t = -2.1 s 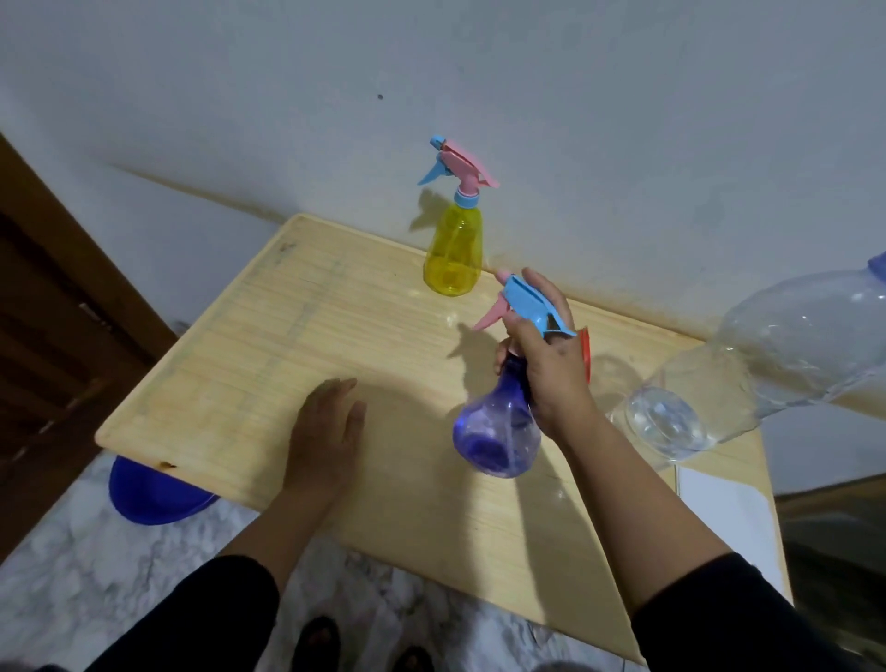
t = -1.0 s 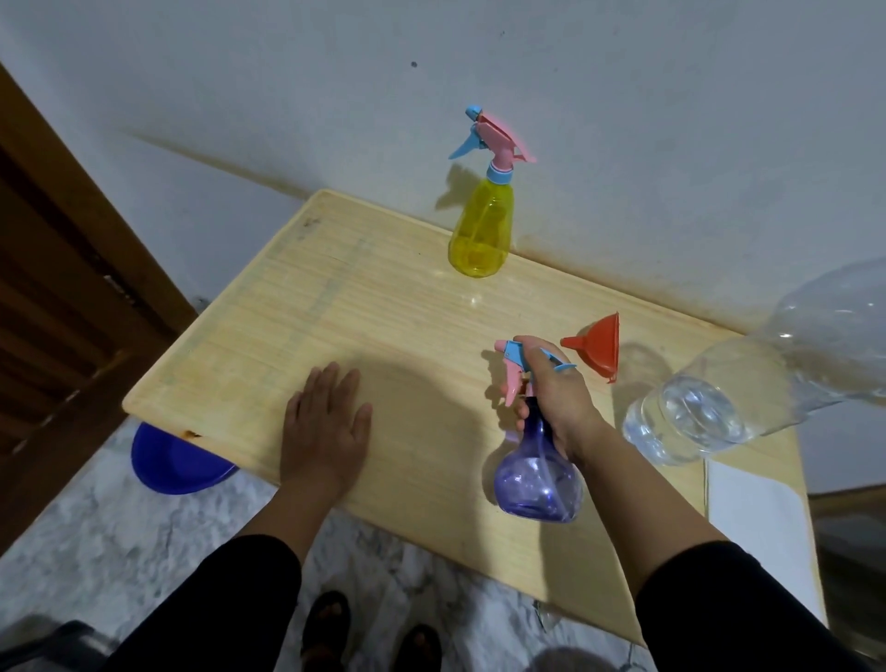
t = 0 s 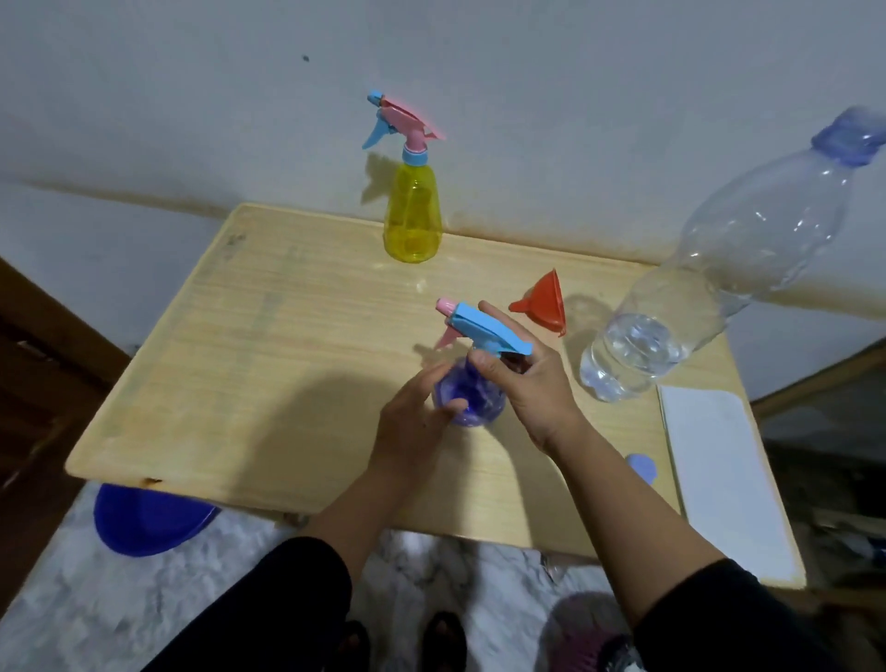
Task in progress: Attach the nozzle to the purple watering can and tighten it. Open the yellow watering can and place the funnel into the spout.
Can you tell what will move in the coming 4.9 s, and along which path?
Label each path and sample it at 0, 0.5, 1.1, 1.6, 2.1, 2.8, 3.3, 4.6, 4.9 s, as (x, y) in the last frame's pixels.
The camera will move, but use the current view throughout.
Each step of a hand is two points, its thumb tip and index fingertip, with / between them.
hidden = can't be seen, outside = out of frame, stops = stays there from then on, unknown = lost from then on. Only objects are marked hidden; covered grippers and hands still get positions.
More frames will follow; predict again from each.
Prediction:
purple spray bottle with blue nozzle: (475, 381) (469, 355) (491, 227) stops
yellow spray bottle body: (413, 215) (413, 215) (413, 215) (413, 215) (413, 215) (410, 221) (448, 349) (461, 385) (462, 386)
pink spray nozzle with blue trigger: (404, 122) (404, 122) (404, 122) (404, 122) (404, 122) (404, 122) (452, 253) (464, 306) (466, 308)
left hand: (471, 396)/(450, 362) (452, 377)/(447, 341) (475, 254)/(466, 222) (485, 253)/(474, 229) (416, 238)/(401, 227) (400, 220)/(390, 190) (436, 355)/(424, 309) (478, 401)/(447, 343) (481, 402)/(450, 344)
right hand: (470, 354)/(478, 309) (471, 374)/(489, 340) (494, 243)/(509, 223) (500, 244)/(508, 220) (446, 238)/(460, 223) (412, 220)/(441, 191) (454, 354)/(487, 315) (473, 348)/(461, 273) (473, 346)/(461, 273)

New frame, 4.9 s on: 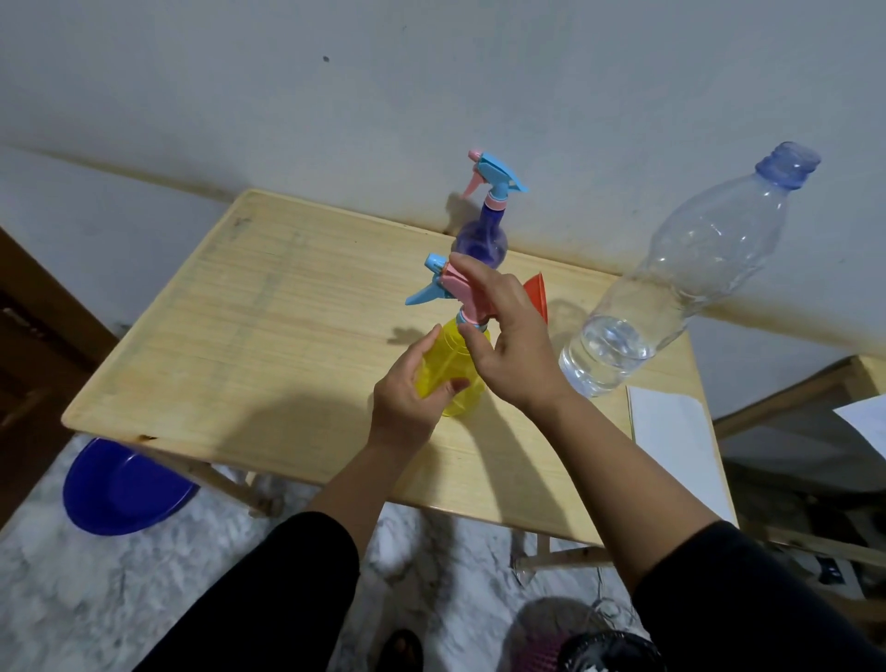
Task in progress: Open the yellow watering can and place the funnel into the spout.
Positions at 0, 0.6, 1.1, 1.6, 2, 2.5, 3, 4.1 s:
pink spray nozzle with blue trigger: (460, 287) (460, 284) (462, 285) (468, 282) (528, 150) (527, 120) (452, 273) (425, 295)
right hand: (462, 326)/(456, 259) (467, 323)/(456, 256) (456, 327)/(455, 253) (454, 333)/(457, 250) (507, 213)/(523, 113) (495, 168)/(525, 103) (429, 308)/(442, 271) (534, 281)/(546, 265)

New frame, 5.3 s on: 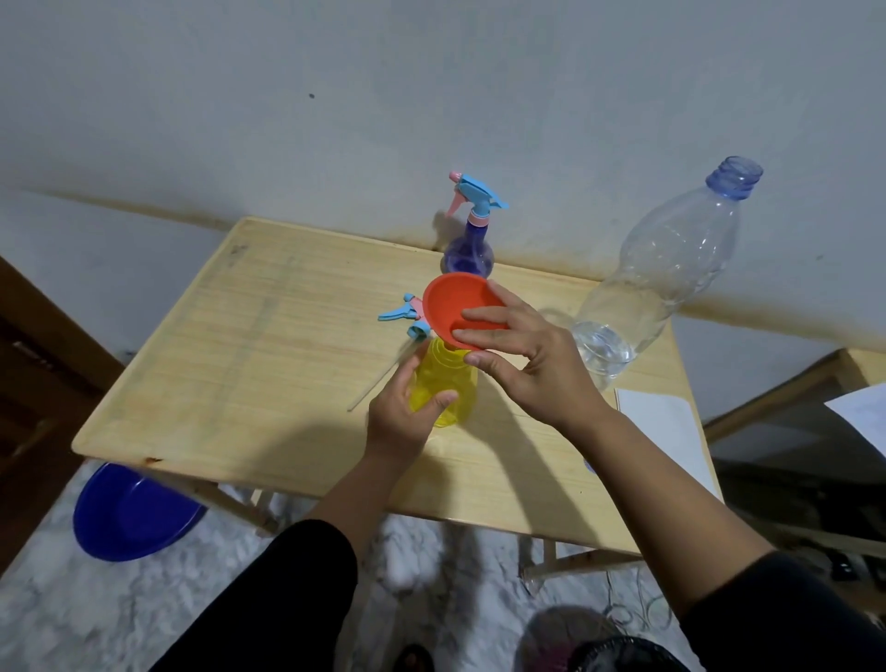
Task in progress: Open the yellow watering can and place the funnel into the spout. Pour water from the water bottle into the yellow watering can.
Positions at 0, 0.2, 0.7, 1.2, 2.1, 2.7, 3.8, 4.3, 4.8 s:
large clear plastic water bottle: (658, 277) (658, 277) (658, 277) (652, 287) (587, 345) (634, 471) (669, 455) (669, 448) (665, 439)
right hand: (467, 351)/(457, 329) (465, 349)/(458, 322) (581, 307)/(627, 267) (610, 295)/(734, 261) (552, 354)/(662, 223) (587, 464)/(578, 300) (624, 456)/(577, 296) (626, 455)/(572, 295) (625, 449)/(569, 291)

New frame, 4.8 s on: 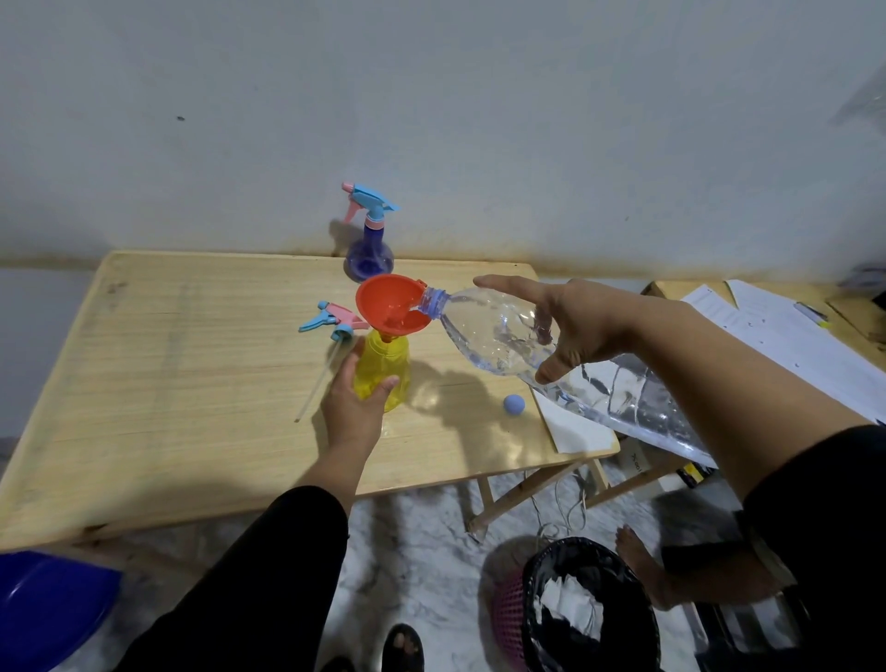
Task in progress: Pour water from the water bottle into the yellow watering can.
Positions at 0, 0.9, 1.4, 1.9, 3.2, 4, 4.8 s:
red plastic funnel: (393, 305) (393, 305) (393, 305) (393, 305) (391, 302) (395, 299) (403, 272)
large clear plastic water bottle: (562, 364) (546, 283) (523, 275) (526, 281) (530, 271) stops
right hand: (539, 380)/(478, 274) (520, 290)/(587, 189) (498, 282)/(581, 223) (498, 295)/(584, 238) (414, 328)/(413, 305) (419, 324)/(416, 301) (422, 274)/(418, 274)

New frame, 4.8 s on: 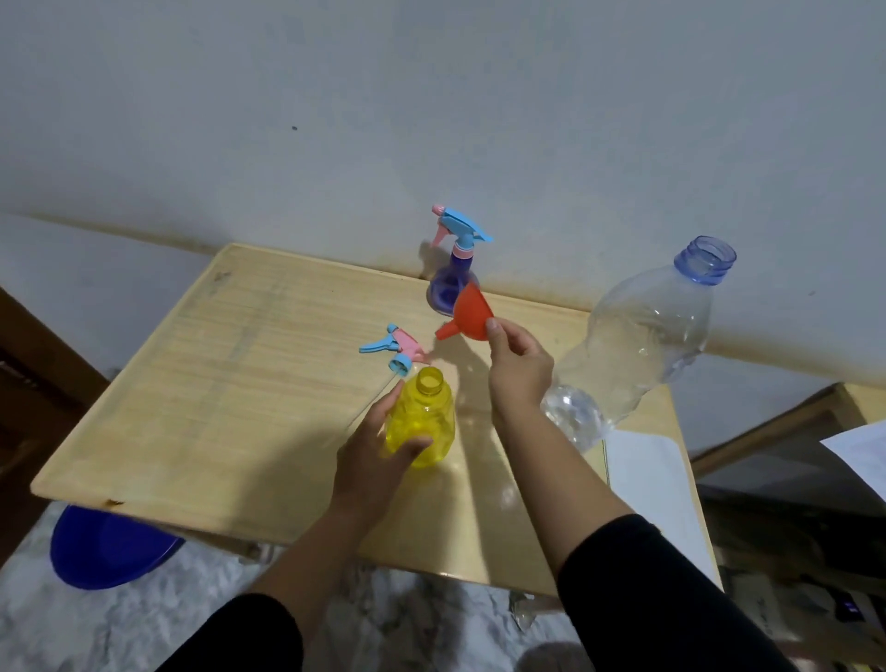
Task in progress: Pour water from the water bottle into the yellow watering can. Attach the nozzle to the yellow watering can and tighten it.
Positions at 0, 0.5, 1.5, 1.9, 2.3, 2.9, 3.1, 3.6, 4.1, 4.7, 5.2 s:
pink spray nozzle with blue trigger: (404, 344) (404, 344) (406, 338) (431, 236) (514, 171) (441, 281) (412, 338) (407, 349) (404, 344) stops
red plastic funnel: (469, 314) (469, 345) (471, 356) stops
right hand: (492, 321)/(487, 320) (487, 346)/(489, 342) (393, 352)/(406, 324) (417, 269)/(441, 233) (502, 238)/(542, 166) (450, 338)/(469, 266) (431, 386)/(433, 318) (423, 382)/(409, 308) (418, 387)/(402, 313) (408, 386)/(403, 312) (416, 384)/(399, 311)

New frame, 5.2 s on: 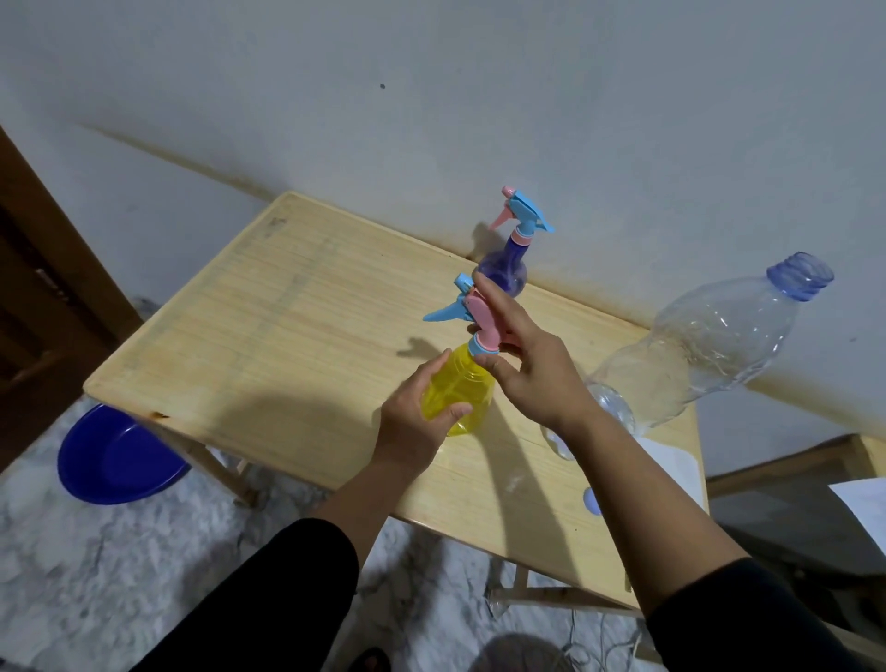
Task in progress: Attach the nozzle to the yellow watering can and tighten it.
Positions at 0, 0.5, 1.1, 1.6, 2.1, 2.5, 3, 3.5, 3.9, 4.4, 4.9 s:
right hand: (475, 353)/(478, 278) (472, 346)/(520, 272) (483, 355)/(488, 279) (481, 356)/(476, 280) (482, 358)/(469, 279) (477, 361)/(479, 278) (469, 362)/(473, 280) (474, 362)/(480, 280) stops

